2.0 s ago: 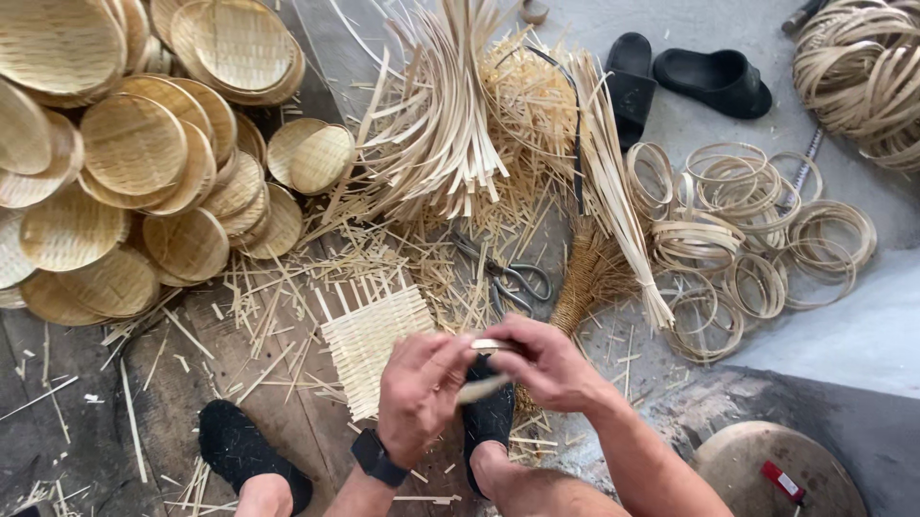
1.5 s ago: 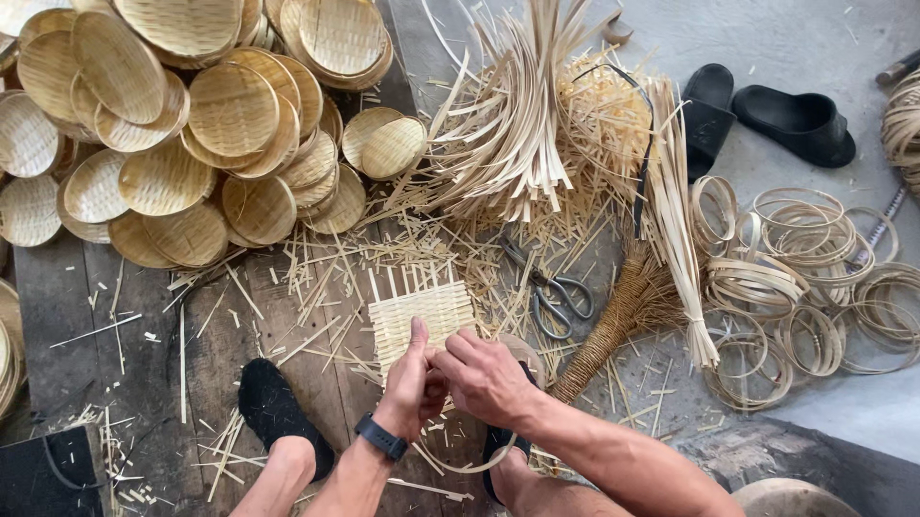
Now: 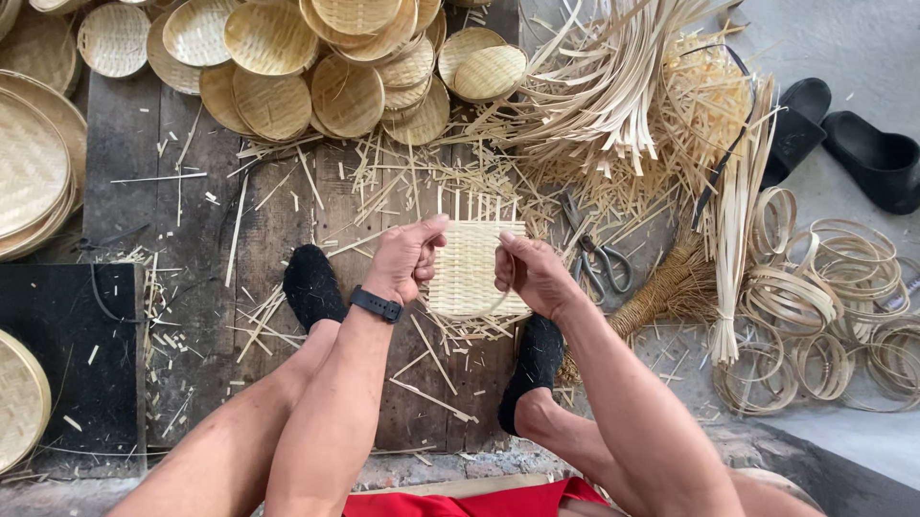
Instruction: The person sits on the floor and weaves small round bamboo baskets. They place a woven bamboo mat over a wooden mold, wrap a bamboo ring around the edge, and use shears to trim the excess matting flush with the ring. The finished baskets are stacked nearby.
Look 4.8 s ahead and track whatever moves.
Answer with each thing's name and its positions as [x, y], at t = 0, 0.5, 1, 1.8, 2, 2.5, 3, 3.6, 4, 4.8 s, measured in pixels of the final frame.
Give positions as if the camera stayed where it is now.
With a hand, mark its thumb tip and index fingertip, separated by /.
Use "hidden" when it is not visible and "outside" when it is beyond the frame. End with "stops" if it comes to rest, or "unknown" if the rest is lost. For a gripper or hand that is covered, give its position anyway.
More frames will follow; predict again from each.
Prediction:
thin bamboo ring: [469, 273] [473, 266] [465, 263] [466, 266] [464, 266] [473, 260] [475, 257] [472, 262] [465, 262] [470, 253]
left hand: [440, 217]/[435, 236] [431, 261]/[429, 247] [426, 260]/[422, 252] [429, 259]/[425, 256] [429, 255]/[423, 254] [475, 225]/[470, 214] [473, 218]/[469, 218] [466, 224]/[462, 226] [441, 234]/[435, 251] [471, 295]/[475, 283]
right hand: [503, 235]/[506, 258] [507, 261]/[510, 257] [502, 261]/[507, 255] [500, 262]/[506, 259] [498, 264]/[505, 261] [459, 286]/[458, 306] [488, 261]/[488, 279] [493, 225]/[501, 234] [467, 215]/[474, 224] [593, 283]/[609, 267]

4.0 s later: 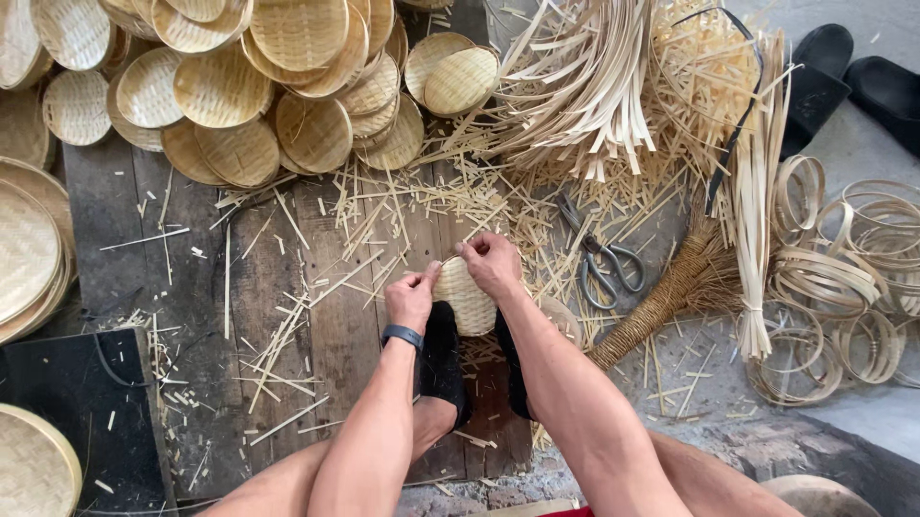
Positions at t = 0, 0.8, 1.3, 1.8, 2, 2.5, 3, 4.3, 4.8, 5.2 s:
woven bamboo mat: [464, 294] [466, 298] [478, 257] [480, 271] [481, 274] [480, 273] [485, 271] [483, 271] stops
thin bamboo ring: [464, 294] [461, 291] [470, 257] [476, 271] [478, 274] [476, 274] [480, 272] [476, 272] stops
metal shears: [594, 250] [592, 251] [592, 272] [533, 280] [551, 280] [547, 272] [548, 269] [552, 267] [539, 272] [540, 269]
small wooden mold block: hidden [456, 290] [467, 270] [475, 277] [475, 281] [472, 279] [478, 275] [473, 279] stops
left hand: [437, 266]/[434, 282] [471, 333]/[473, 322] [494, 295]/[467, 242] [500, 299]/[458, 249] [497, 306]/[464, 253] [499, 296]/[451, 255] [492, 289]/[466, 249] [492, 296]/[462, 245] [491, 291]/[456, 249] [482, 293]/[460, 254]
right hand: [459, 245]/[469, 251] [608, 295]/[623, 276] [601, 306]/[609, 292] [549, 297]/[572, 286] [572, 288]/[581, 278] [570, 279]/[582, 268] [559, 284]/[585, 264] [571, 278]/[588, 265] [567, 279]/[575, 269] [568, 277]/[577, 266]

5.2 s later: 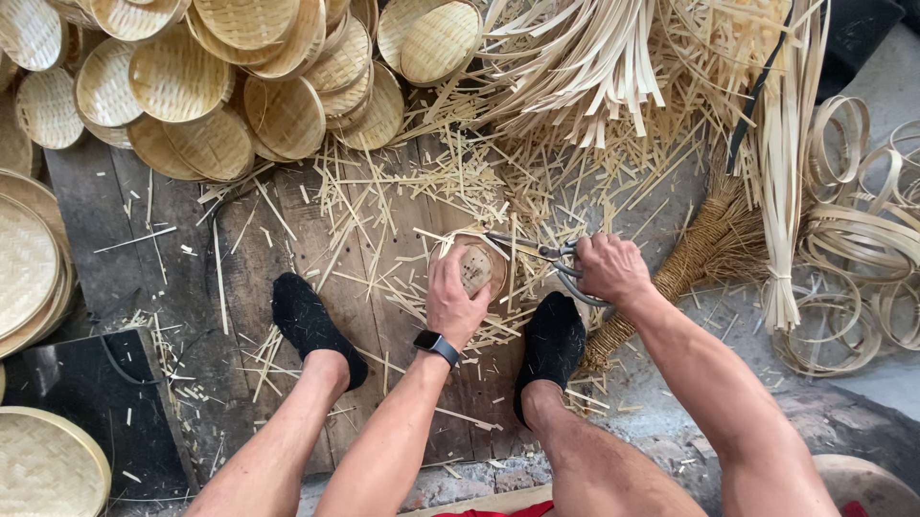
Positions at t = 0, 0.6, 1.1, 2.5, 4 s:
woven bamboo mat: [473, 267] [473, 264] [469, 264] [488, 288] [486, 274]
thin bamboo ring: [473, 267] [473, 264] [469, 264] [488, 284] [486, 274]
metal shears: [551, 254] [551, 252] [544, 250] [652, 260] [652, 260]
small wooden mold block: [474, 269] [477, 270] [471, 270] [485, 298] [510, 291]
left hand: [485, 284]/[459, 245] [496, 292]/[486, 253] [487, 294]/[489, 260] [469, 256]/[468, 248] [479, 280]/[478, 268]
right hand: [581, 262]/[591, 249] [574, 268]/[587, 244] [559, 270]/[587, 245] [516, 273]/[517, 269] [488, 308]/[518, 283]

